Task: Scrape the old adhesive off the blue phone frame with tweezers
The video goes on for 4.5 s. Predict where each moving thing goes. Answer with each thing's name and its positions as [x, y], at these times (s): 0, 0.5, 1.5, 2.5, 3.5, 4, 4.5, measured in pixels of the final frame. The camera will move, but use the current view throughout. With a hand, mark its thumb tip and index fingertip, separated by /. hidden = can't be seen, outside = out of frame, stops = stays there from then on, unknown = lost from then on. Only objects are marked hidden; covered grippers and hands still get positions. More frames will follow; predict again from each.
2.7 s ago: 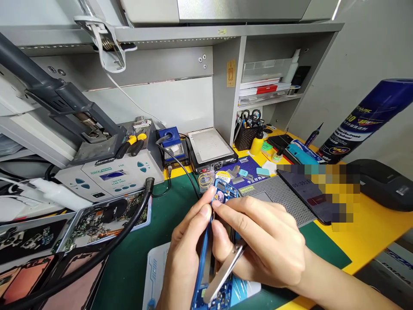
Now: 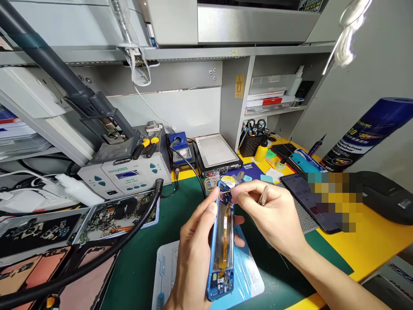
blue phone frame: [223, 239] [224, 241] [221, 241] [220, 251] [224, 267] [226, 279] [228, 271]
metal tweezers: [264, 198] [260, 191] [260, 188] [297, 189] [335, 246] [348, 249] [309, 217]
left hand: [216, 202]/[214, 190] [219, 204]/[216, 191] [214, 201]/[210, 188] [218, 204]/[226, 190] [237, 231]/[243, 204] [239, 234]/[251, 216] [236, 224]/[249, 211]
right hand: [234, 190]/[232, 199] [231, 189]/[234, 198] [237, 186]/[230, 193] [254, 202]/[258, 206] [274, 243]/[262, 226] [282, 255]/[271, 238] [263, 230]/[259, 226]

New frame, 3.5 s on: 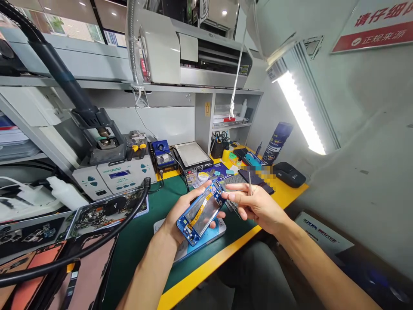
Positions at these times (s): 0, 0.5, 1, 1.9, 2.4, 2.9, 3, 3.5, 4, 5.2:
blue phone frame: [202, 213] [203, 219] [204, 218] [204, 226] [202, 221] [203, 223] [204, 223] [206, 228] [207, 229] [208, 232]
metal tweezers: [250, 188] [254, 188] [241, 178] [241, 206] [237, 209] [236, 211] [236, 211] [229, 216] [235, 204] [240, 211]
left hand: [207, 189]/[211, 181] [208, 190]/[216, 187] [207, 190]/[216, 186] [207, 197]/[223, 189] [208, 197]/[217, 192] [209, 199]/[219, 203] [208, 199]/[216, 198] [211, 201]/[230, 201] [211, 202]/[235, 209] [208, 199]/[228, 191]
right hand: [226, 193]/[222, 190] [229, 197]/[226, 195] [221, 188]/[220, 190] [222, 207]/[221, 201] [224, 201]/[224, 206] [219, 212]/[223, 207] [219, 208]/[220, 206] [218, 216]/[211, 200] [223, 202]/[213, 198] [225, 202]/[216, 199]

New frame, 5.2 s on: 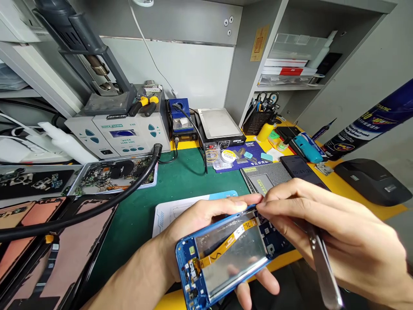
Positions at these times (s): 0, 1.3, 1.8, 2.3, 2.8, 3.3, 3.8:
blue phone frame: [230, 255] [228, 256] [228, 257] [228, 263] stops
metal tweezers: [323, 265] [311, 285] [306, 293] [319, 285] [297, 289] [293, 297] [285, 293]
left hand: [236, 197]/[277, 195] [248, 211]/[276, 201] [248, 213]/[276, 207] [251, 214]/[282, 209] [248, 214]/[283, 209] [245, 214]/[274, 205] [243, 212]/[276, 203]
right hand: [272, 218]/[258, 212] [287, 244]/[256, 226] [286, 262]/[256, 233] [280, 236]/[264, 230] [287, 238]/[256, 231] [287, 256]/[250, 229] [271, 251]/[247, 223]

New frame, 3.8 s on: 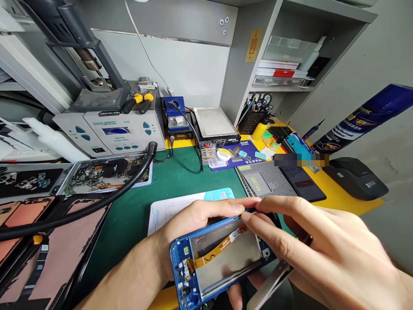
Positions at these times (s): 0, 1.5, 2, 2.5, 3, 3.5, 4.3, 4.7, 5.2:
blue phone frame: [223, 253] [222, 258] [224, 259] [224, 258] [223, 256] [224, 258] [224, 262] [224, 263] [226, 255]
metal tweezers: [274, 279] [283, 284] [313, 248] [312, 247] [314, 265] [304, 274] [321, 245] [309, 202] [295, 191]
left hand: [237, 207]/[268, 198] [240, 207]/[280, 216] [244, 208]/[281, 222] [243, 206]/[282, 227] [241, 207]/[278, 211] [244, 209]/[272, 212] [243, 211]/[274, 220] [244, 212]/[276, 213] [244, 209]/[272, 213]
right hand: [262, 242]/[240, 218] [284, 246]/[245, 220] [271, 220]/[262, 207] [269, 219]/[263, 204] [277, 222]/[266, 208] [275, 224]/[269, 220] [269, 219]/[277, 229] [262, 217]/[278, 220] [262, 217]/[272, 206]

